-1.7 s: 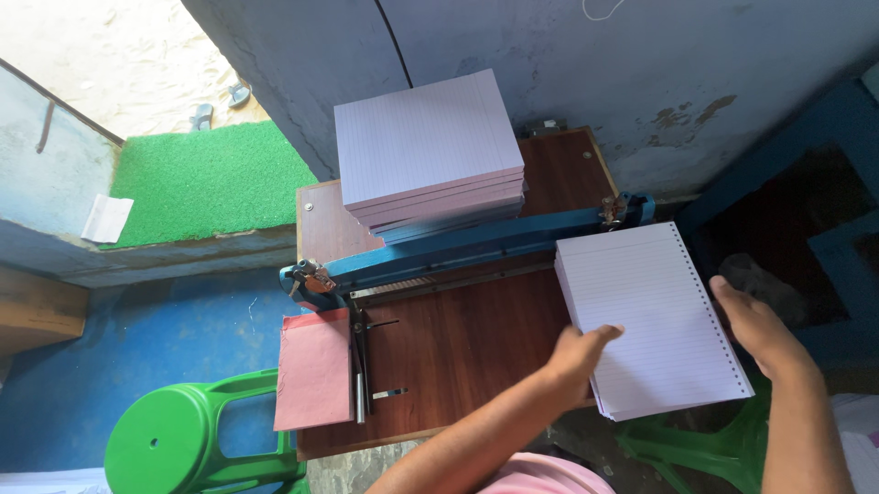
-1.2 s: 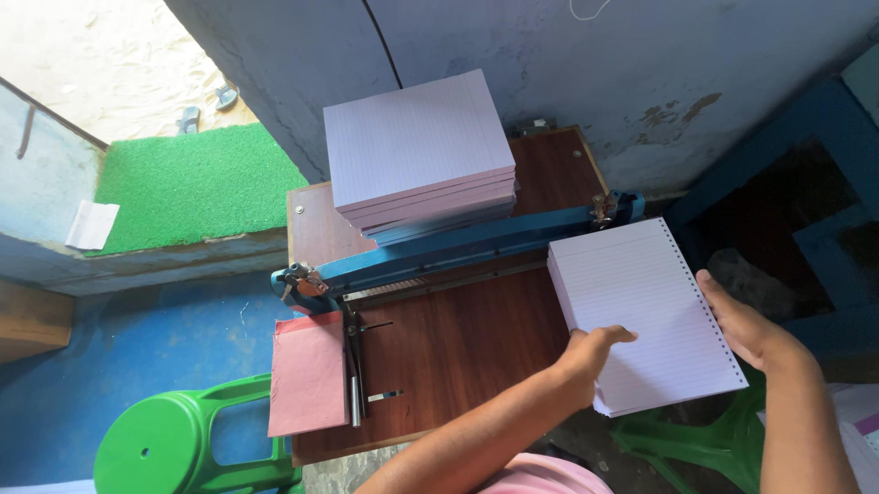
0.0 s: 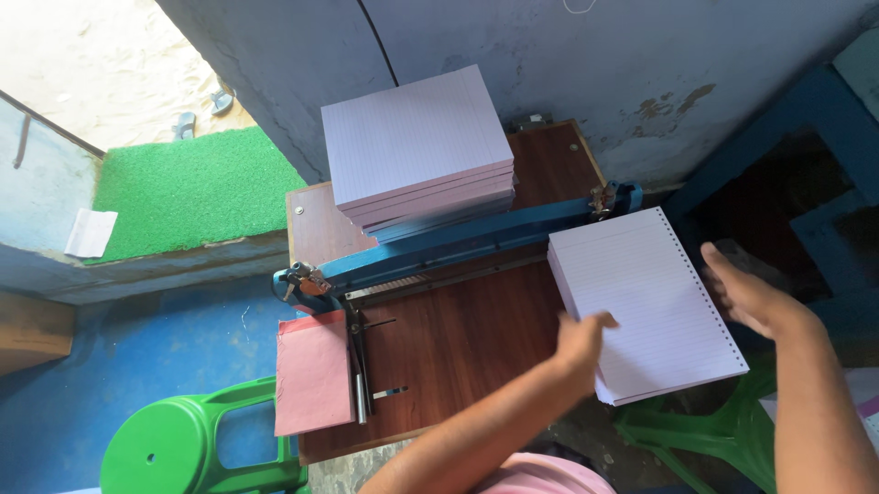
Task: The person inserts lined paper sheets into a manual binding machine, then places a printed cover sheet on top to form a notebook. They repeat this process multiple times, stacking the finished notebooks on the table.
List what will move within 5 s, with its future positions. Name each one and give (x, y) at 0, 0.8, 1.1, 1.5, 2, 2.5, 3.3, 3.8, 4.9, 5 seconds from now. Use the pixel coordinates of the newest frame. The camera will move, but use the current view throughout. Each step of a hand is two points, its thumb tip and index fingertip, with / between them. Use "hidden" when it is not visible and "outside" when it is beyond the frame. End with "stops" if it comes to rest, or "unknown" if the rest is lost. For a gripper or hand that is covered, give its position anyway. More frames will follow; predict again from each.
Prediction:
thin bunch of lined paper sheets: (646, 303) (652, 305) (653, 309) (650, 310) (649, 311) (646, 312) (628, 304) stops
left hand: (617, 324)/(582, 314) (588, 281)/(571, 238) (587, 248)/(583, 230) (598, 242)/(587, 241) (604, 245)/(592, 249) (598, 249)/(588, 252) (535, 203)/(533, 186) (416, 167)/(430, 152) (447, 164)/(439, 150) (452, 168)/(447, 152)
right hand: (703, 250)/(704, 270) (762, 293)/(767, 315) (778, 346)/(771, 367) (735, 357)/(683, 375) (730, 351)/(685, 364) (716, 365)/(681, 398) (644, 243)/(660, 252) (500, 167)/(499, 151) (492, 155)/(494, 151) (491, 153)/(493, 150)

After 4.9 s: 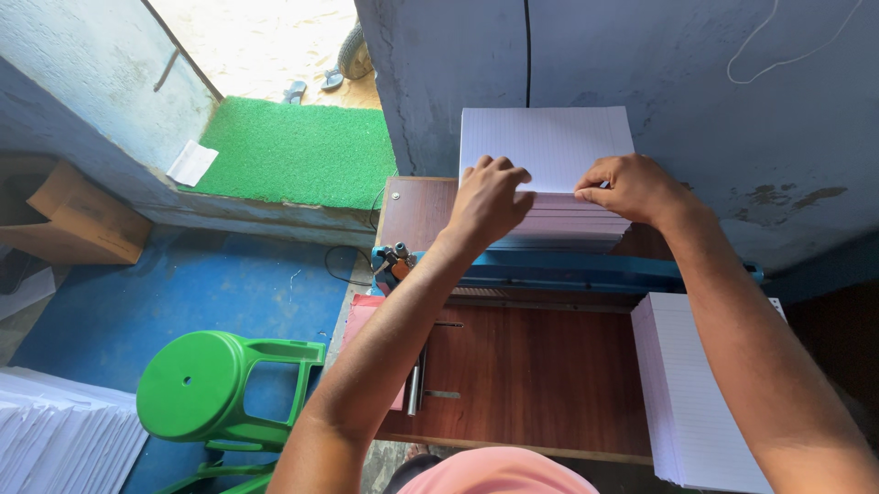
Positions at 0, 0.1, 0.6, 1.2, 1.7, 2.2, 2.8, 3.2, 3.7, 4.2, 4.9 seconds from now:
thin bunch of lined paper sheets: (547, 150) (546, 149) (546, 151) (544, 159) (539, 195) (533, 194) (519, 256) (506, 319) (511, 355) (511, 336) (503, 336)
left hand: (530, 194)/(525, 178) (534, 198)/(533, 182) (524, 191)/(528, 190) (520, 208)/(530, 198) (502, 238)/(514, 227) (458, 225)/(447, 228) (444, 295)/(449, 289) (443, 352)/(446, 344) (461, 382)/(466, 384) (467, 361)/(473, 360) (457, 359)/(460, 357)
right hand: (577, 196)/(578, 193) (576, 195)/(578, 192) (570, 202)/(575, 190) (605, 221)/(608, 208) (621, 240)/(614, 243) (607, 243)/(598, 243) (591, 309)/(579, 308) (574, 367)/(564, 364) (578, 391)/(570, 392) (584, 365)/(582, 361) (574, 372)/(574, 368)

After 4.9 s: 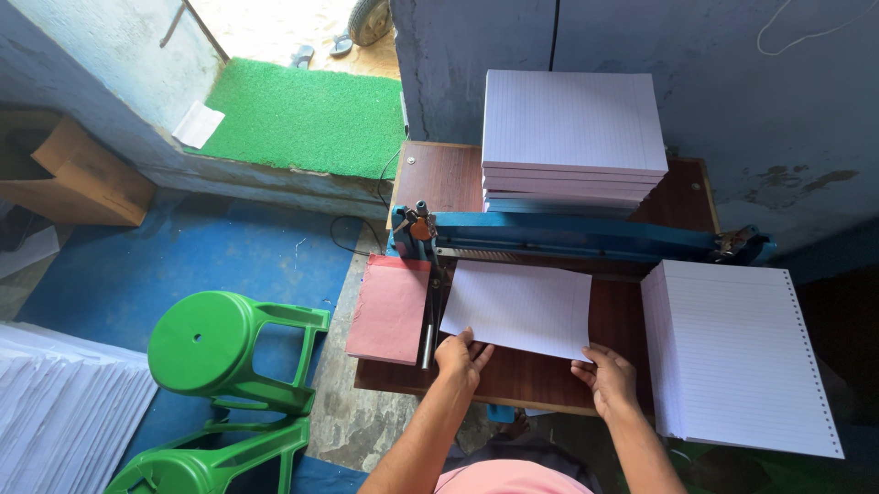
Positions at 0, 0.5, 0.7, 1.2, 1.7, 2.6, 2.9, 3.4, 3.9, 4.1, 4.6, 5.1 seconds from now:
left hand: (468, 330)/(471, 328) (466, 326)/(472, 327) (467, 326)/(474, 327) (480, 329)/(478, 329) (477, 329)/(474, 328) (485, 344)/(481, 337) (485, 343)/(487, 336) (486, 344)/(485, 338) (481, 344)/(482, 338) (480, 344)/(477, 337) (476, 347)/(472, 341) (512, 380)/(523, 351)
right hand: (585, 346)/(585, 343) (583, 334)/(582, 330) (584, 328)/(584, 324) (578, 325)/(577, 320) (558, 347)/(569, 321) (570, 347)/(584, 323) (570, 347)/(583, 321) (569, 348)/(581, 324) (567, 350)/(580, 325) (565, 348)/(578, 325) (578, 335)/(586, 323) (579, 354)/(576, 354)

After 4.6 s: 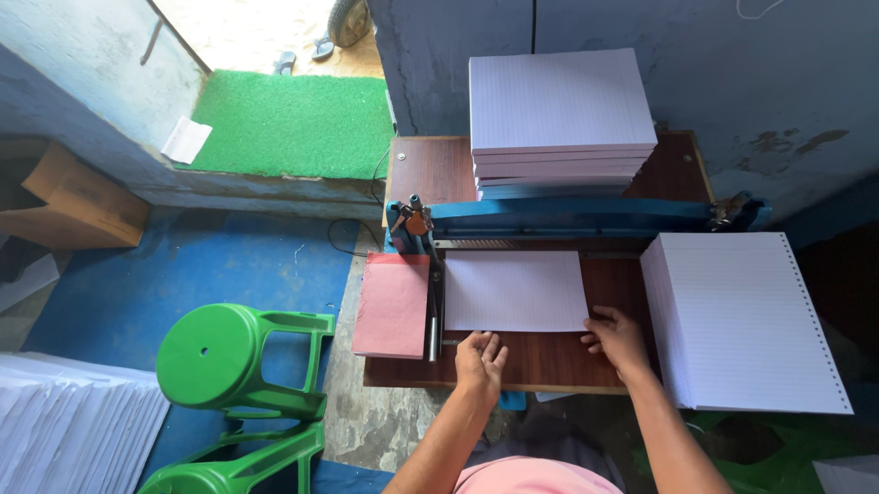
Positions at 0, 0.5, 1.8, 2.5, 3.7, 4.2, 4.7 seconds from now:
thin bunch of lined paper sheets: (515, 291) (516, 301) (602, 277) (713, 337) (720, 332) stops
left hand: (484, 339)/(480, 333) (522, 367)/(530, 338) (537, 273)/(545, 267) (652, 321)/(645, 318) (667, 332)/(654, 314) (699, 356)/(650, 341) (648, 312)/(631, 292)
right hand: (584, 317)/(591, 305) (587, 337)/(584, 336) (662, 295)/(657, 284) (769, 341)/(775, 332) (763, 320)/(779, 321) (765, 320)/(766, 328) (771, 326)/(785, 330)

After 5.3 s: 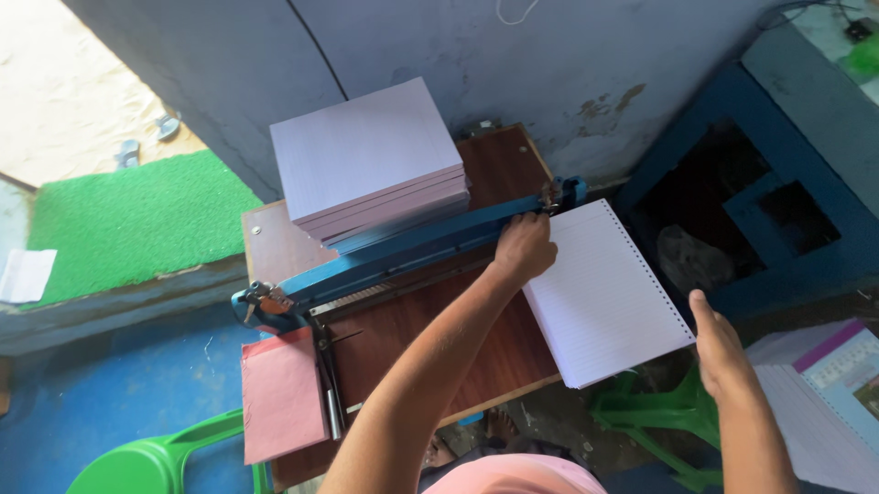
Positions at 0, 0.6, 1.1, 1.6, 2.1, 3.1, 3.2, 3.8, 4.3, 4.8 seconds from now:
thin bunch of lined paper sheets: (606, 292) (610, 295) (610, 294) (586, 288) stops
left hand: (543, 247)/(542, 232) (564, 243)/(550, 231) (556, 242)/(550, 232) (550, 231)/(552, 213) (445, 194)/(442, 182) (406, 215)/(407, 210) (406, 214)/(407, 209) (411, 200)/(416, 193) (378, 155)/(394, 161) (383, 180)/(396, 184)
right hand: (697, 295)/(691, 309) (708, 318)/(659, 334) (708, 316)/(661, 335) (676, 262)/(697, 248) (491, 196)/(494, 181) (428, 160)/(431, 160) (429, 160)/(432, 159) (430, 155)/(433, 154) (429, 158)/(431, 154) (480, 158)/(483, 159)

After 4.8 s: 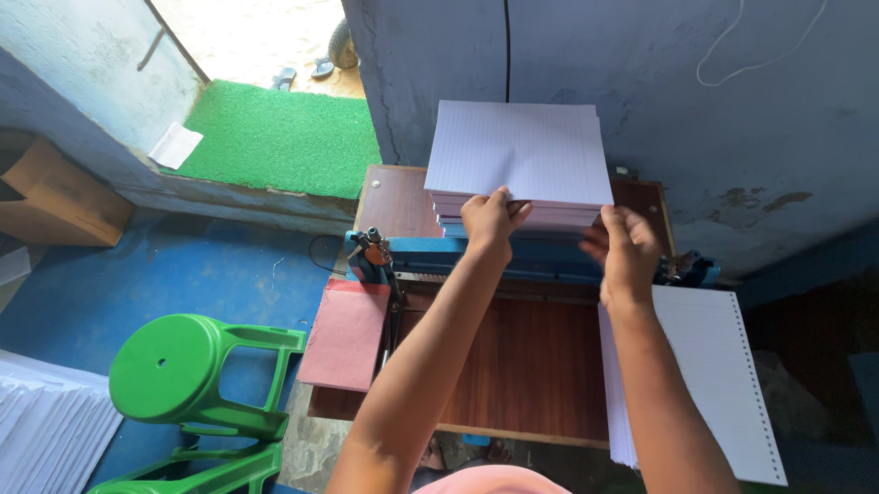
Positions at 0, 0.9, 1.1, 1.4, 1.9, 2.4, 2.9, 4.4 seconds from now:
thin bunch of lined paper sheets: (516, 154) (505, 256) (497, 293) (491, 333) (489, 328) (484, 321) (491, 320) (493, 320)
left hand: (501, 190)/(511, 199) (441, 299)/(447, 296) (440, 332)/(446, 331) (441, 372)/(450, 373) (444, 357)/(452, 361) (442, 345)/(450, 347) (448, 345)/(457, 346) (460, 352)/(461, 351)
right hand: (608, 207)/(608, 208) (566, 319)/(559, 311) (560, 352)/(553, 347) (553, 383)/(548, 382) (549, 368)/(545, 370) (546, 355)/(542, 356) (552, 353)/(547, 354) (550, 365)/(564, 347)

